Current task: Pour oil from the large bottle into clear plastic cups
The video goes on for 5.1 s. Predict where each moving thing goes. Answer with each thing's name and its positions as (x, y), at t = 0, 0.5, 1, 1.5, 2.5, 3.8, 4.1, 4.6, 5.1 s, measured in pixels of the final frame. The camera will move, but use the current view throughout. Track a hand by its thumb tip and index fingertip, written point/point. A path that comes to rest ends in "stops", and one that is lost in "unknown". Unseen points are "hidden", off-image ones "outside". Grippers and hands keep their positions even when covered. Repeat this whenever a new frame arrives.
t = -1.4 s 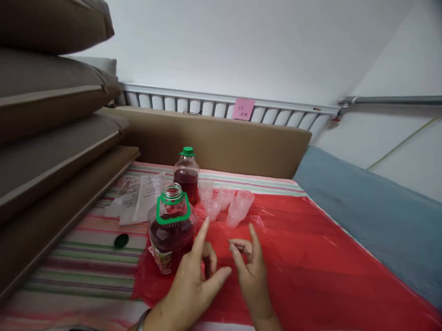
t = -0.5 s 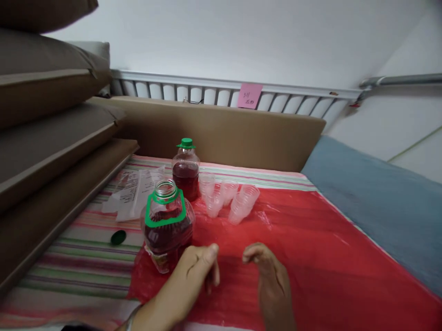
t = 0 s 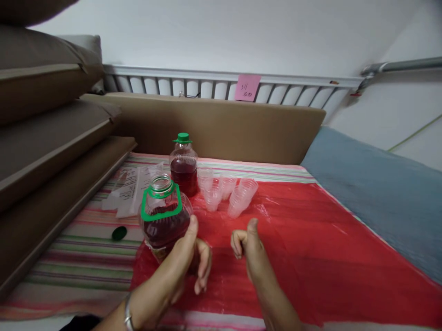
left hand: (193, 221)/(204, 282) (202, 229)/(213, 285) unknown
right hand: (259, 223)/(242, 257) (255, 223)/(241, 255) (227, 230)/(226, 232) (219, 194)/(215, 192) (250, 240)/(249, 228) (215, 207)/(217, 207) (211, 210)/(218, 207) (218, 204)/(221, 206) (217, 203)/(217, 204)

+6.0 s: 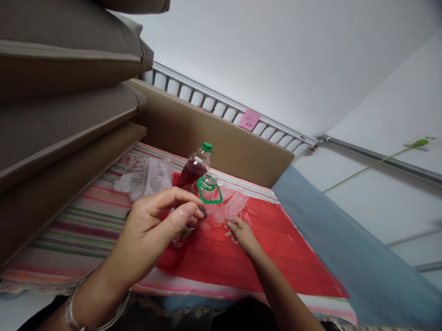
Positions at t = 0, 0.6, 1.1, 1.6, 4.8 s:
clear plastic cup: (222, 216) (230, 233) (223, 243) (225, 244) (237, 249)
left hand: (196, 202)/(205, 206) (192, 204)/(203, 207) (195, 204)/(202, 207) (224, 257)/(230, 243) (234, 265)/(236, 243)
right hand: (228, 222)/(226, 222) (234, 243)/(232, 244) (228, 249)/(228, 251) (234, 246)/(235, 253) unknown

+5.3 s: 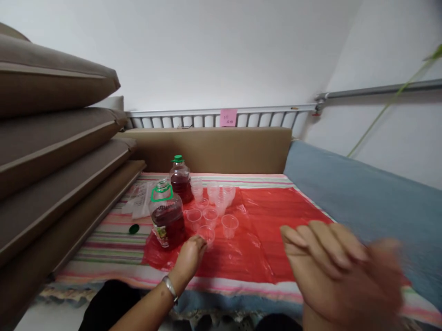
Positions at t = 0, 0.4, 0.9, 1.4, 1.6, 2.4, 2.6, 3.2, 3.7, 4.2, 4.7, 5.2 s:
large open oil bottle with green handle: (166, 216) (166, 216) (165, 221) (159, 218) (154, 218) (147, 226) (141, 233) (145, 229) (135, 227) (129, 222) (129, 226) (119, 248)
left hand: (206, 243)/(209, 250) (206, 251)/(209, 238) (136, 269)/(143, 267) (114, 275)/(129, 272) (101, 280)/(120, 278) (120, 246)/(140, 234) (101, 244)/(121, 232) (112, 247)/(140, 240) (97, 244)/(120, 232) (88, 242)/(114, 234) (103, 242)/(111, 232) unknown

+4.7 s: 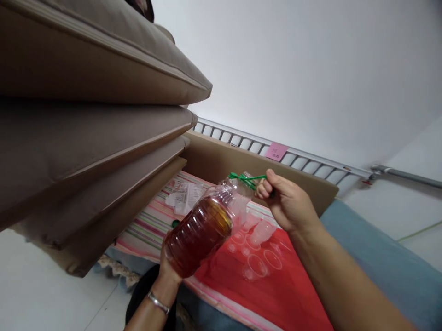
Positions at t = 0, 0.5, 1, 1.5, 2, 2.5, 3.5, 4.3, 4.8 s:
large open oil bottle with green handle: (206, 226) (232, 248) (223, 263) (222, 267) (217, 260) (258, 267) (215, 262) (218, 262) (220, 260)
right hand: (267, 167)/(271, 191) (266, 234)/(262, 254) (271, 269)/(270, 286) (277, 273)/(273, 289) (277, 269)/(269, 280) (274, 271)/(268, 281) (278, 272)/(269, 280) (274, 270)/(265, 277) (274, 269)/(263, 275)

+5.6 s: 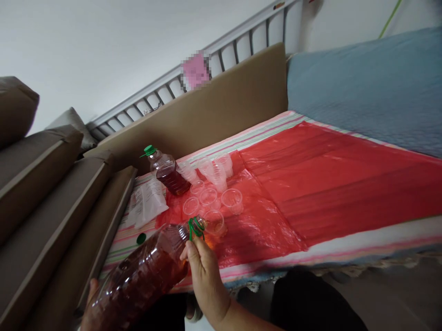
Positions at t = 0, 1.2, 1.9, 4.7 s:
large open oil bottle with green handle: (142, 275) (139, 277) (141, 278) (109, 277)
right hand: (190, 240)/(184, 256) (189, 240)/(183, 256) (189, 239)/(183, 256) (78, 264)/(85, 279)

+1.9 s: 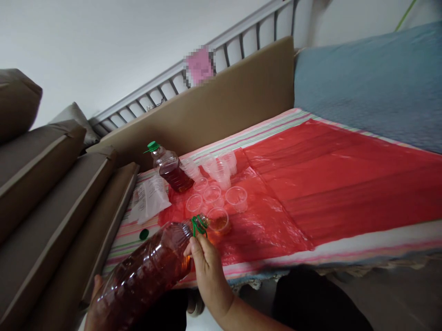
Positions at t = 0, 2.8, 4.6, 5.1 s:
large open oil bottle with green handle: (145, 273) (114, 272) hidden hidden
clear plastic cup: (218, 222) (218, 222) hidden (310, 130)
left hand: (112, 274)/(122, 269) (138, 239)/(128, 214) unknown
right hand: (195, 236)/(188, 252) (84, 259)/(90, 273) unknown

